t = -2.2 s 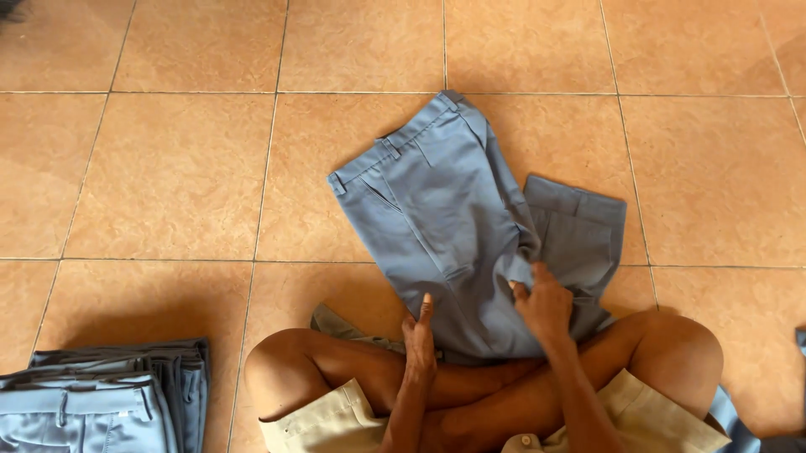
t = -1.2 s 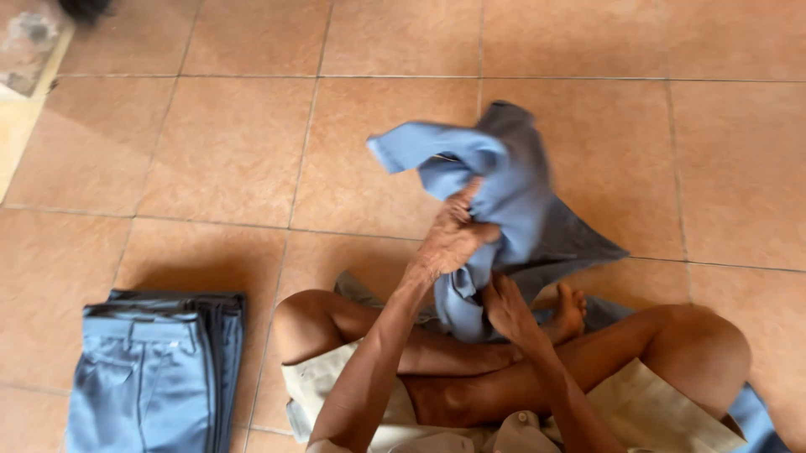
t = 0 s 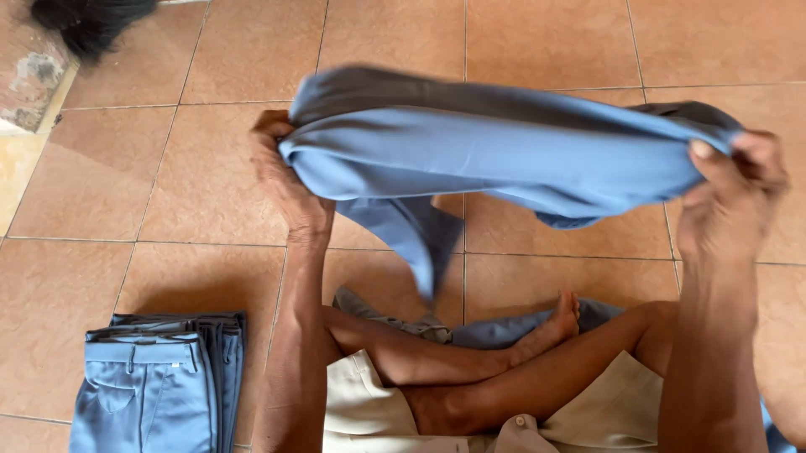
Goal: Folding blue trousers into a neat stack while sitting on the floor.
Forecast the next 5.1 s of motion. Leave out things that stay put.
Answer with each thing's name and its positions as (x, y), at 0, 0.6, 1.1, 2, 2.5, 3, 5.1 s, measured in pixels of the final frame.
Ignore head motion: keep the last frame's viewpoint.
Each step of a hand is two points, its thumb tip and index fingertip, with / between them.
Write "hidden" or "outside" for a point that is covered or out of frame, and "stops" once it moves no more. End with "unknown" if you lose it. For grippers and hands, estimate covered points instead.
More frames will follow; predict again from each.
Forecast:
blue trousers: (497, 151) (431, 253) (431, 249) (432, 250) (450, 269) (431, 219) (579, 251)
left hand: (286, 134)/(299, 134) (369, 292)/(367, 270) (412, 312)/(412, 292) (354, 267)/(350, 284) (315, 199)/(317, 222) (435, 273)/(423, 254) (357, 174)/(336, 183)
right hand: (701, 150)/(734, 147) (517, 321)/(526, 305) (518, 291)/(554, 281) (461, 332)/(484, 275) (562, 264)/(550, 254) (528, 267)/(556, 279) (779, 233)/(805, 206)

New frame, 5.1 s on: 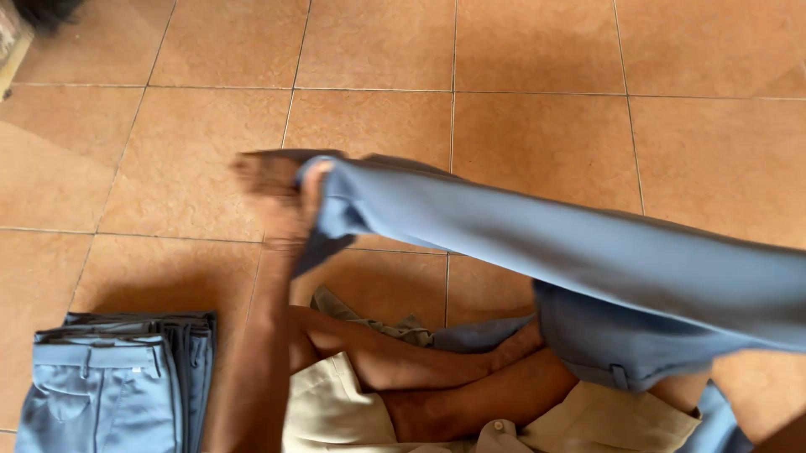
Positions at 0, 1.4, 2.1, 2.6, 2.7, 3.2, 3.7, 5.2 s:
blue trousers: (554, 252) (422, 261) (370, 266) (339, 242) (347, 232) (394, 289) (399, 293) (420, 270)
left hand: (327, 167)/(305, 176) (481, 326)/(477, 260) (313, 230)/(319, 224) (270, 189)/(288, 200) (282, 182)/(298, 208) (482, 302)/(498, 277) (497, 349)/(505, 325) (576, 286)/(578, 270)
right hand: (745, 236)/(770, 209) (508, 337)/(508, 315) (482, 410)/(476, 308) (410, 385)/(410, 344) (383, 397)/(400, 333) (492, 404)/(493, 376) (503, 418)/(507, 397) (397, 363)/(396, 319)

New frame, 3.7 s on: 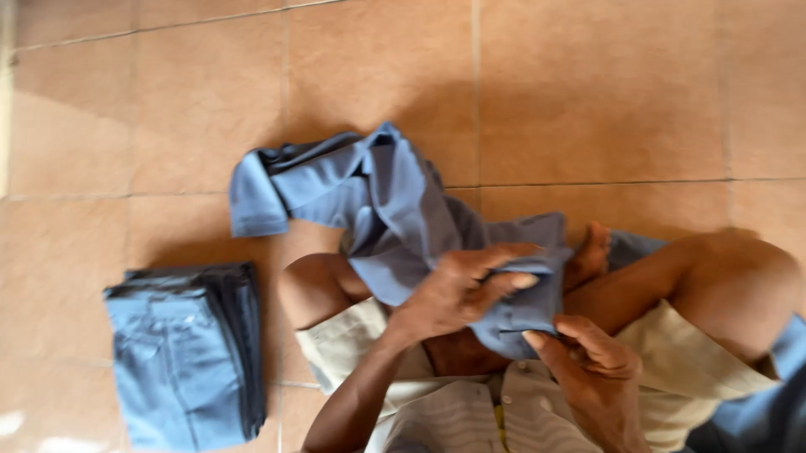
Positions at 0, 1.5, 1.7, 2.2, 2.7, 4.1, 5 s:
blue trousers: (409, 226) (429, 198) (462, 160) (520, 47) (464, 184) (359, 165) (378, 170)
left hand: (526, 284)/(536, 255) (632, 208)/(636, 188) (600, 41)/outside (55, 4)/(66, 16) (234, 5)/outside (399, 194)/(388, 173) (350, 182)/(305, 185)
right hand: (534, 349)/(540, 328) (419, 296)/(414, 251) (402, 190)/(427, 129) (613, 132)/(618, 132) (486, 232)/(506, 190) (608, 128)/(626, 125) (643, 157)/(649, 172)

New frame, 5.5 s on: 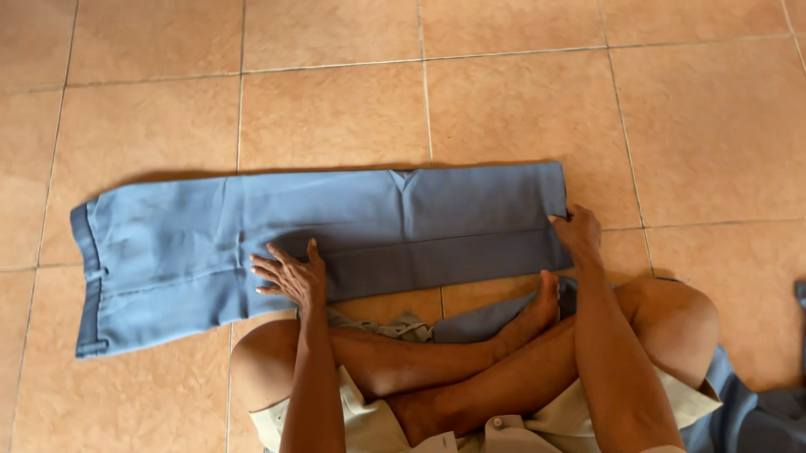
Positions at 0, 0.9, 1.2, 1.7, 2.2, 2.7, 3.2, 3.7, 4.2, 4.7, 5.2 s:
blue trousers: (327, 242) (318, 242) (312, 245) (315, 245) (316, 236) (329, 235) (332, 237) (317, 248) (324, 240) (332, 240) (358, 243)
left hand: (315, 241)/(272, 243) (429, 230)/(422, 234) (412, 241)/(409, 242) (406, 235)/(399, 242) (430, 270)/(436, 249) (391, 268)/(384, 253) (393, 266)/(370, 252) (396, 272)/(369, 252) (391, 269)/(365, 251) (391, 269)/(363, 252) (457, 260)/(451, 232)
right hand: (552, 218)/(565, 218) (476, 230)/(475, 222) (480, 226)/(489, 225) (478, 234)/(493, 226) (528, 218)/(532, 214) (447, 192)/(441, 175) (418, 178)/(425, 173) (478, 199)/(480, 171) (537, 199)/(548, 174) (535, 210)/(549, 213) (559, 206)/(568, 211)

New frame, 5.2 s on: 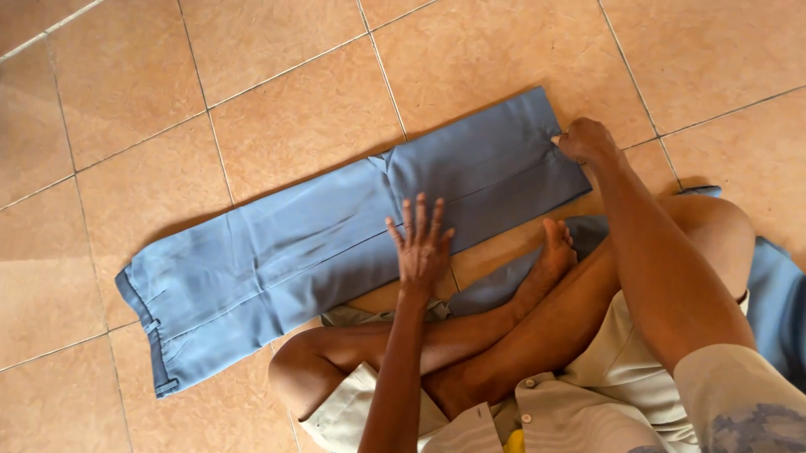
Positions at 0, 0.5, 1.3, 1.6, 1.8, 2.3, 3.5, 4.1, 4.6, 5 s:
blue trousers: (353, 233) (358, 223) (324, 231) (302, 250) (299, 242) (371, 215) (346, 223) (344, 223) (361, 218) (411, 178)
left hand: (451, 227)/(437, 200) (480, 220)/(460, 188) (454, 193)/(432, 174) (364, 204)/(377, 208) (383, 215)/(374, 214) (447, 198)/(435, 194) (361, 234)/(349, 235) (360, 241)/(356, 211) (368, 238)/(364, 208) (425, 216)/(412, 193)
right hand: (559, 137)/(572, 139) (565, 146)/(576, 140) (484, 133)/(487, 118) (385, 212)/(383, 198) (460, 178)/(471, 170) (540, 166)/(554, 164) (494, 182)/(507, 179) (376, 245)/(365, 214) (503, 179)/(528, 176) (561, 143)/(593, 124)

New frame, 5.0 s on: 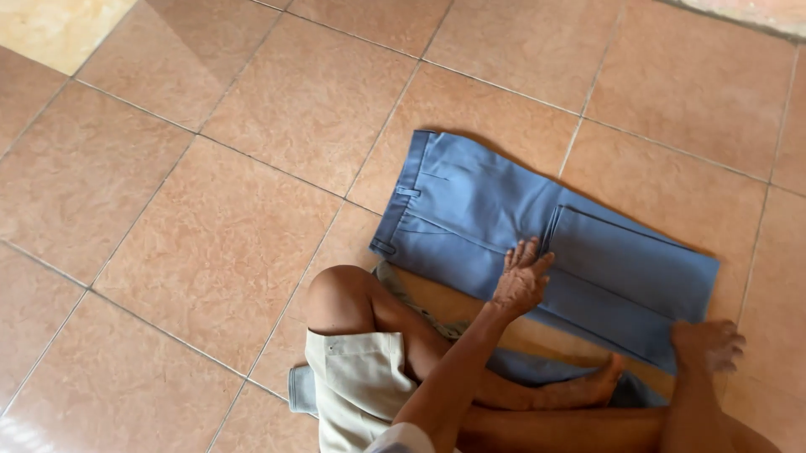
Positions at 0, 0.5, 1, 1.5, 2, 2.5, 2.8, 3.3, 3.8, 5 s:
blue trousers: (542, 239) (561, 258) (601, 258) (671, 294) (653, 286) (619, 277) (597, 262) (579, 263) (568, 262) (575, 264)
left hand: (541, 277)/(547, 252) (426, 252)/(403, 263) (501, 215)/(485, 214) (684, 345)/(675, 325) (566, 272)/(545, 266) (551, 267)/(534, 265) (525, 261)/(509, 262) (526, 302)/(507, 309) (508, 294)/(488, 298) (477, 269)/(464, 265)
right hand: (681, 318)/(721, 326) (539, 270)/(560, 256) (609, 260)/(578, 249) (693, 366)/(678, 336) (710, 340)/(696, 341) (680, 327)/(702, 339) (667, 297)/(690, 302) (664, 281)/(684, 272) (653, 286)/(676, 289) (634, 313)/(637, 321)

